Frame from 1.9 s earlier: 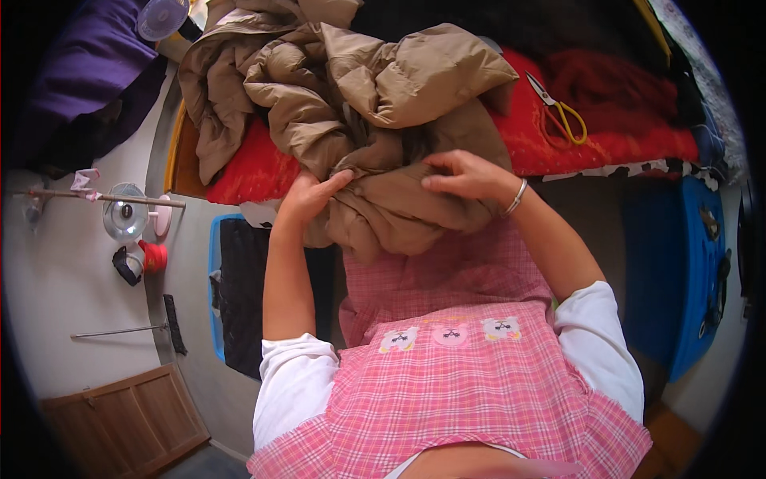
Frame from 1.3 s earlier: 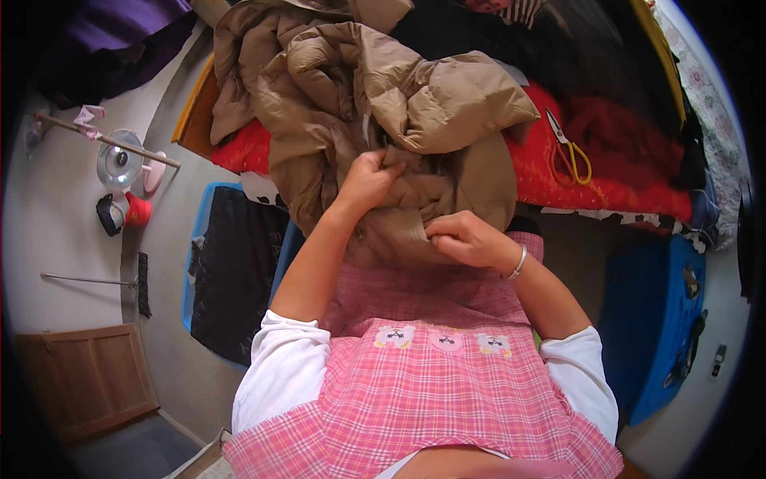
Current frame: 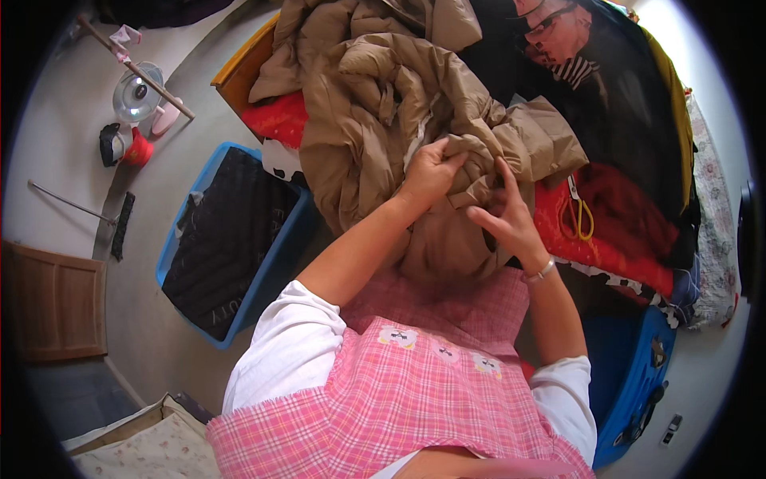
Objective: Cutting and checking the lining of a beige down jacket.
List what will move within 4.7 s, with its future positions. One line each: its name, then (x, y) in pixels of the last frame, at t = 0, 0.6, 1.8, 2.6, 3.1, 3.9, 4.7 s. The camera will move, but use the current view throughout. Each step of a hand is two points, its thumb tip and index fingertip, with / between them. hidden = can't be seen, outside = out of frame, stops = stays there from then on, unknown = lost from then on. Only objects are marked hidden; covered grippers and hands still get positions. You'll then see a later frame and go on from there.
beige down jacket: (425, 150) (425, 155) (432, 148) (434, 153) (428, 161) (422, 169) (458, 169)
left hand: (459, 152)/(465, 147) (373, 231)/(356, 206) (433, 234)/(438, 236) (427, 258)/(437, 249) (311, 189)/(314, 181) (351, 110)/(311, 66) (443, 114)/(441, 116)
right hand: (477, 209)/(491, 167) (506, 170)/(516, 146) (442, 206)/(440, 203) (421, 226)/(429, 216) (505, 157)/(521, 119) (460, 133)/(471, 79) (496, 87)/(504, 69)

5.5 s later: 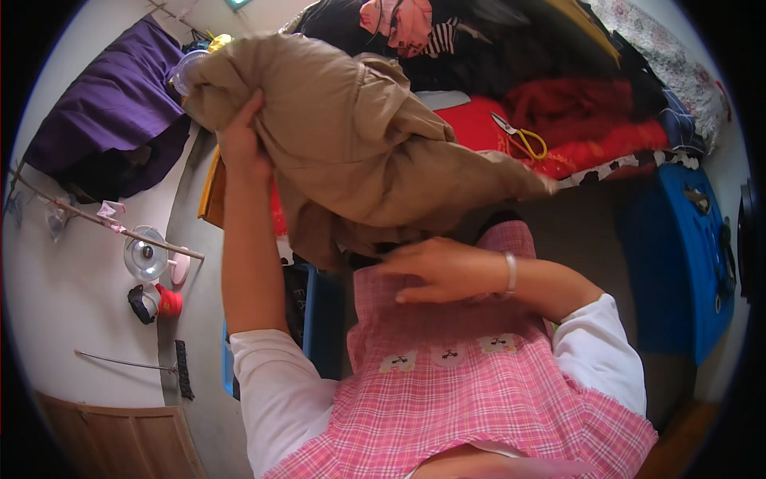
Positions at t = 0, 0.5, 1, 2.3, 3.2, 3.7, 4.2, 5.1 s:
beige down jacket: (353, 144) (361, 143) (462, 234) (472, 230) (343, 294) (351, 279) (430, 255) (430, 261)
left hand: (258, 90)/(263, 79) (253, 73)/(260, 42) (449, 199)/(477, 159) (379, 206)/(370, 189) (447, 253)/(448, 240) (425, 258)/(424, 248) (387, 254)/(385, 246) (307, 304)/(304, 297)
right hand: (405, 290)/(381, 266) (465, 120)/(447, 88) (500, 188)/(478, 158) (428, 196)/(407, 165) (449, 352)/(407, 314) (486, 236)/(468, 224) (523, 227)/(518, 222) (567, 251)/(563, 242)

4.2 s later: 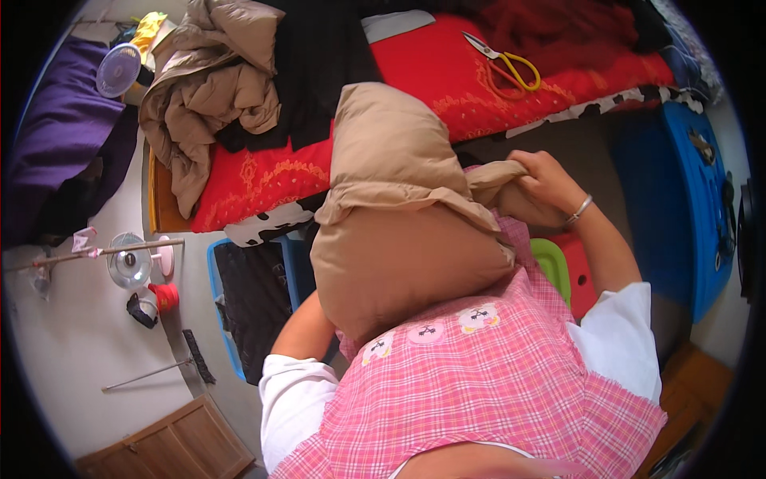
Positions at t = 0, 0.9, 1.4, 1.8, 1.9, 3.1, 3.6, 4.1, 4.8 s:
beige down jacket: (407, 216) (413, 214) (421, 215) (411, 215) (413, 216) (432, 200) (414, 215) (434, 203) (399, 216)
left hand: (358, 220)/(354, 208) (285, 284)/(280, 276) (278, 290)/(278, 285) (396, 241)/(319, 188) (399, 239)/(309, 196) (415, 242)/(368, 176) (378, 212)/(379, 192) (389, 209)/(390, 181) (299, 168)/(313, 166)
right hand: (517, 177)/(510, 169) (565, 192)/(561, 180) (595, 162)/(599, 144) (412, 217)/(412, 147) (414, 214)/(416, 152) (450, 163)/(429, 151) (439, 256)/(419, 242) (427, 216)/(409, 199) (396, 258)/(381, 239)

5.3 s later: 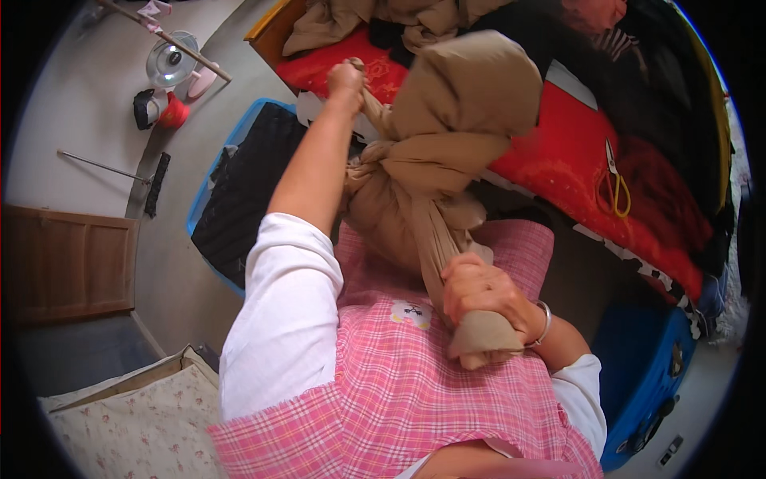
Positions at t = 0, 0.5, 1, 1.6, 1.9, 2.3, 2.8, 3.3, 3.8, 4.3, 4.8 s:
beige down jacket: (431, 162) (397, 201) (412, 204) (403, 185) (346, 198) (272, 239) (122, 305) (224, 318) stops
left hand: (340, 59)/(355, 65) (306, 116)/(311, 123) (336, 161)/(355, 163) (343, 111)/(348, 123) (284, 139)/(290, 145) (185, 163)/(194, 168) (62, 284)/(66, 294) (195, 285)/(197, 287) (397, 195)/(385, 164) (403, 200)/(401, 187) (408, 202)/(408, 189)
right hand: (475, 366)/(466, 326) (532, 310)/(497, 311) (468, 262)/(461, 260) (456, 297)/(448, 300) (416, 340)/(408, 334) (397, 315)/(374, 297) (481, 248)/(480, 238) (520, 239)/(525, 224) stops

